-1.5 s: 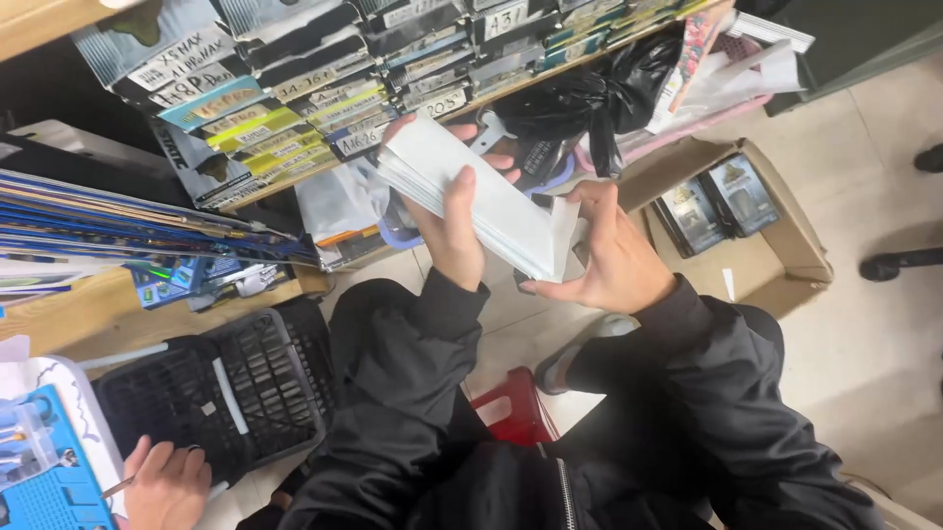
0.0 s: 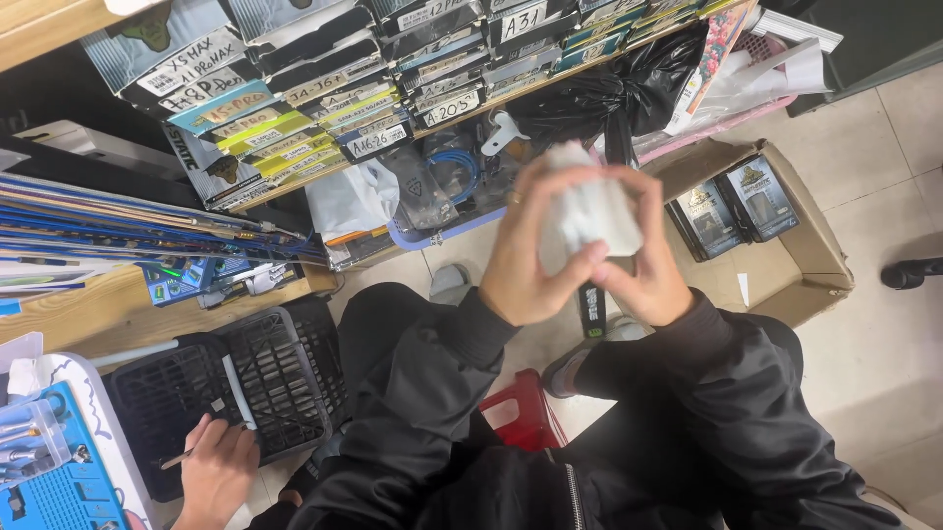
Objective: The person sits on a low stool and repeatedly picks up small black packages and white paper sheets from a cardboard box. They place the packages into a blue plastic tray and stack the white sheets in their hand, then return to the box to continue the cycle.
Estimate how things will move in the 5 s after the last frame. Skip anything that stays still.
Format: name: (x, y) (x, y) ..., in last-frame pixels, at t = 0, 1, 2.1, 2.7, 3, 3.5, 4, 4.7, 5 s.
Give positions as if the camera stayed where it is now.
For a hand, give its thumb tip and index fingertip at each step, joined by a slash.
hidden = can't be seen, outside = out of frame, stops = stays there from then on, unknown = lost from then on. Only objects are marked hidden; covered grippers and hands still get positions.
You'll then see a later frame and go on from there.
silver-black screen protector box with handwritten label: (592, 236) (602, 207) (608, 203) (596, 203) (608, 197) (568, 213) (664, 229) (718, 230) (718, 214)
left hand: (605, 243)/(592, 169) (567, 254)/(588, 157) (567, 253)/(587, 161) (570, 247)/(580, 157) (597, 240)/(576, 149) (604, 260)/(530, 139) (592, 222)/(593, 187) (651, 241)/(635, 213) (647, 246)/(633, 219)
right hand: (592, 268)/(612, 173) (672, 209)/(665, 131) (670, 189)/(666, 129) (646, 199)/(643, 131) (714, 191)/(655, 146) (635, 191)/(593, 207) (702, 265)/(715, 222) (751, 257)/(748, 276) (718, 237)/(733, 254)

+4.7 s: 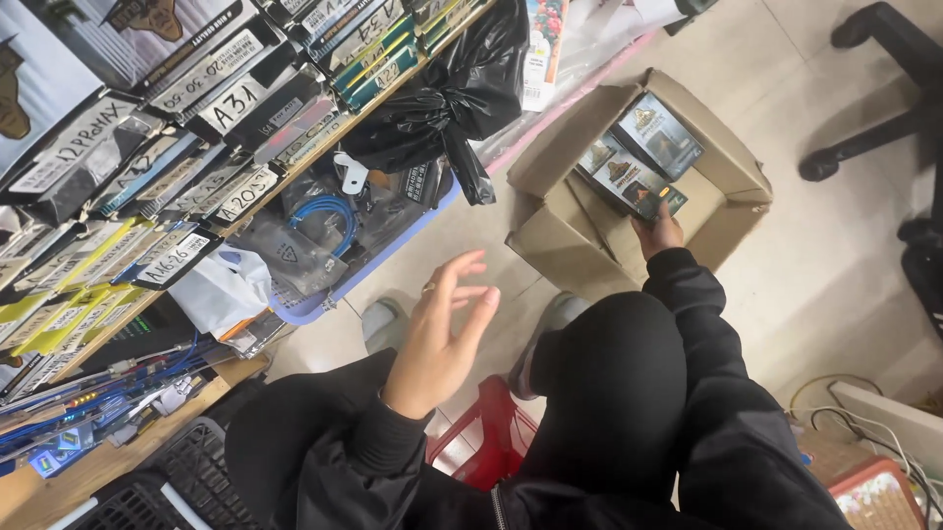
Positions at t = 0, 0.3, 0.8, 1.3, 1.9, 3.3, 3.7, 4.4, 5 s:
silver-black anti-static screen protector box: outside outside outside outside outside (456, 275) (398, 249) (325, 290) (421, 379)
left hand: (492, 295)/(480, 253) (496, 294)/(484, 255) (420, 310)/(417, 280) (90, 415)/(107, 387) (47, 427)/(101, 389) (457, 328)/(405, 211) (373, 302)/(324, 205) (358, 365)/(207, 321) (471, 420)/(410, 425)
right hand: (665, 197)/(671, 214) (626, 189)/(648, 198) (651, 161)/(636, 160) (462, 377)/(451, 340) (478, 357)/(462, 324) (489, 298)/(457, 201) (504, 216)/(491, 164) (458, 232)/(416, 212) (413, 248)/(373, 258)

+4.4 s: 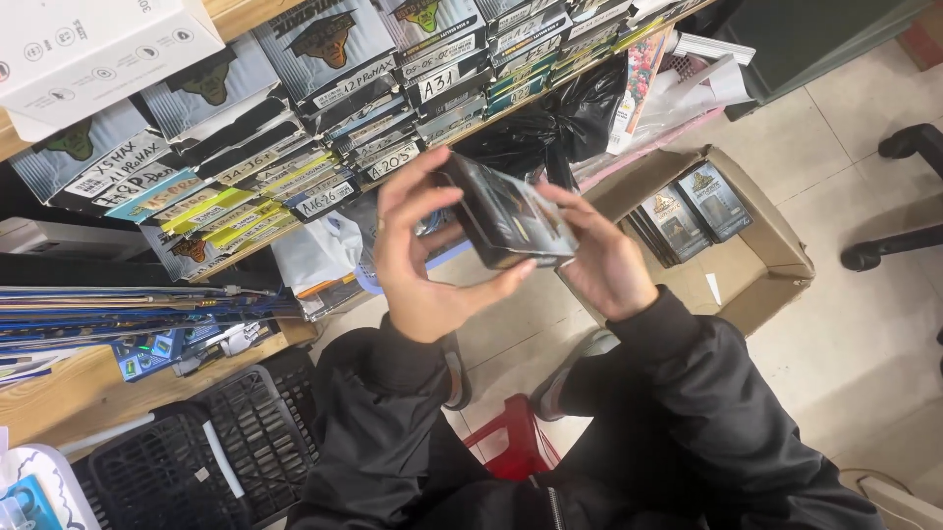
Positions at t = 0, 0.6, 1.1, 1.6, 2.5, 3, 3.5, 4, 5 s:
silver-black anti-static screen protector box: (508, 211) (588, 268) (519, 297) (393, 253) (527, 304) (536, 315) (538, 328) (676, 221) (737, 287)
stack of white sleeves: hidden hidden (552, 262) (619, 155) (574, 196) (555, 207) (526, 199) (491, 181) (518, 183)
left hand: (531, 262)/(466, 193) (613, 313)/(589, 288) (554, 346)/(502, 327) (300, 215)/(321, 156) (478, 220)/(482, 182) (474, 223)/(513, 206) (527, 215)/(509, 202) (482, 204)/(484, 201) (512, 208)/(510, 211)
right hand: (575, 214)/(541, 195) (553, 209)/(516, 213) (546, 217)/(526, 225) (651, 159)/(619, 150) (644, 170)/(626, 156) (617, 181)/(621, 164) (597, 206)/(606, 144) (649, 210)/(665, 178) (724, 308)/(760, 312)

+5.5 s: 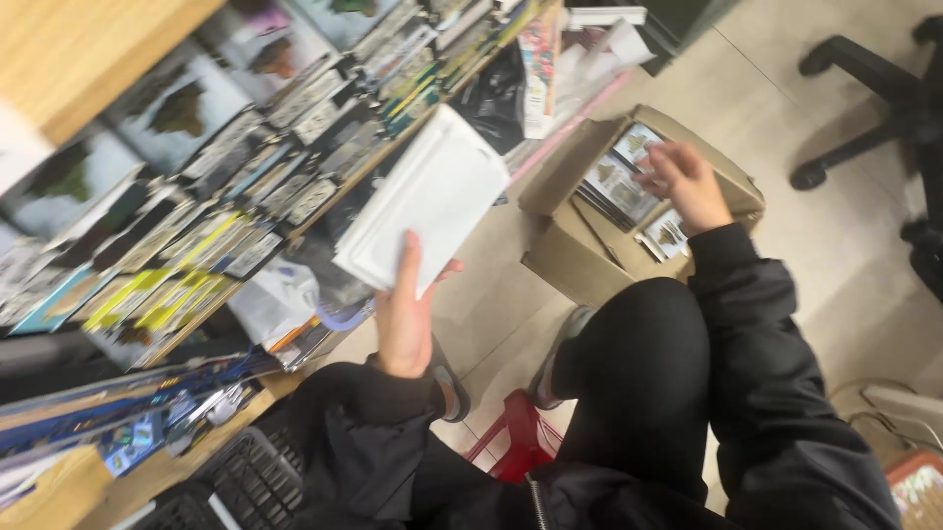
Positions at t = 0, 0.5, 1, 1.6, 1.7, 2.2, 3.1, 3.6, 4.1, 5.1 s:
stack of white sleeves: (424, 202) (440, 220) (443, 231) (444, 228) (437, 227) (442, 275) (429, 268) (451, 313) stops
single white sleeve: hidden hidden hidden hidden hidden (444, 267) (483, 194) (460, 217) (471, 230) (434, 227)
left hand: (412, 222)/(434, 228) (394, 277)/(440, 239) (469, 274)/(422, 229) (465, 276)/(390, 226) (454, 271)/(381, 226) (418, 244)/(460, 237) (398, 247)/(345, 208) (468, 271)/(456, 249) (476, 273)/(462, 264) (417, 253)/(437, 242)
right hand: (649, 155)/(646, 152) (471, 198)/(455, 150) (466, 219)/(434, 163) (489, 171)/(439, 165) (484, 199)/(441, 164) (453, 236)/(426, 200) (492, 151)/(486, 121) (475, 168)/(476, 135) (507, 149)/(496, 172) (576, 92)/(548, 89)

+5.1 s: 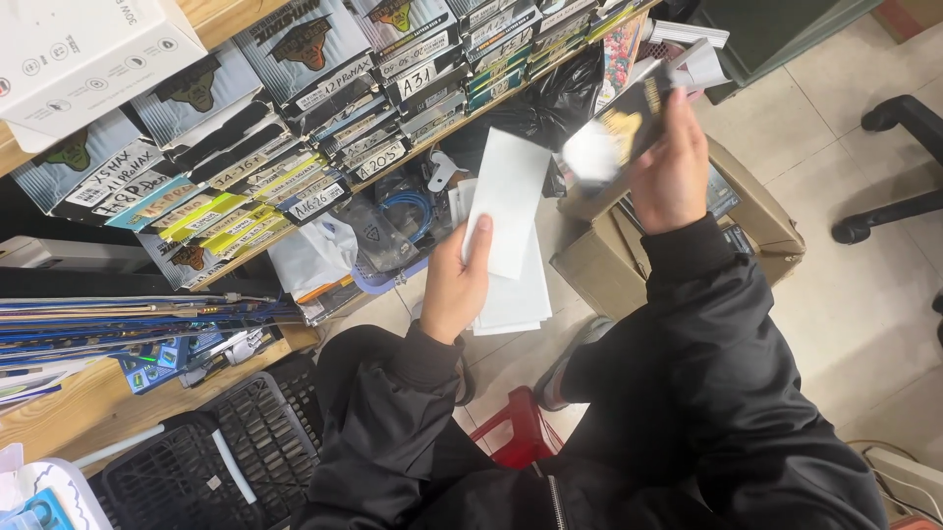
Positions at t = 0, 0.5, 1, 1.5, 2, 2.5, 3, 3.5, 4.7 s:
single white sleeve: (505, 203) (511, 245) (486, 230) (487, 229) (509, 242) (502, 240) (490, 232) (509, 244) (502, 240)
black screen protector with gold logo: (619, 135) (541, 172) (509, 154) (516, 149) (550, 169) (540, 166) (523, 155) (546, 177) (539, 165)
left hand: (488, 225)/(502, 220) (508, 234)/(517, 233) (479, 207)/(496, 226) (479, 216)/(496, 228) (506, 235)/(511, 234) (502, 218)/(510, 244) (484, 210)/(498, 229) (509, 232)/(512, 233) (500, 216)/(507, 239)
right hand: (675, 95)/(645, 87) (599, 128)/(589, 81) (536, 215)/(502, 174) (559, 207)/(499, 207) (638, 137)/(608, 88) (575, 179)/(540, 121) (543, 215)/(492, 206) (618, 145)/(578, 107) (595, 169)/(533, 158)

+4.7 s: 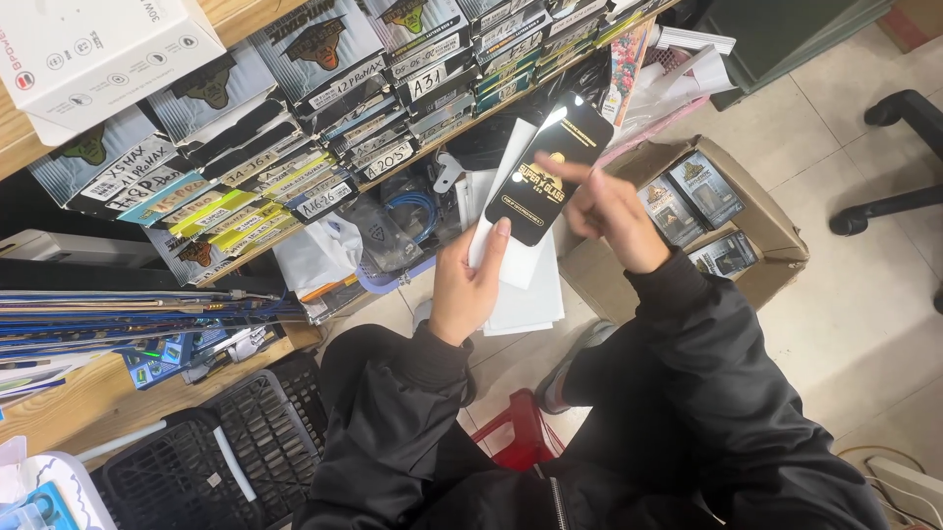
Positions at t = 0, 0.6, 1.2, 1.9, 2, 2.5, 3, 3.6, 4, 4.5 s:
single white sleeve: (510, 241) (500, 237) (492, 233) (498, 237) (494, 234) (491, 231) (502, 241) (502, 239) (503, 239) (512, 249)
black screen protector with gold logo: (548, 168) (532, 161) (523, 156) (527, 160) (523, 154) (521, 153) (542, 162) (540, 164) (538, 163) (557, 182)
left hand: (508, 218)/(514, 241) (496, 212)/(506, 235) (482, 209)/(498, 224) (489, 215)/(500, 223) (484, 210)/(496, 227) (483, 210)/(497, 222) (503, 216)/(513, 233) (501, 215)/(509, 232) (496, 213)/(506, 231) (513, 233)/(518, 239)
right hand: (603, 173)/(541, 161) (561, 204)/(524, 162) (558, 217)/(509, 221) (598, 171)/(570, 118) (579, 190)/(541, 147) (535, 238)/(501, 240) (616, 167)/(556, 154) (546, 211)/(521, 153) (550, 216)/(505, 198) (637, 147)/(605, 96)

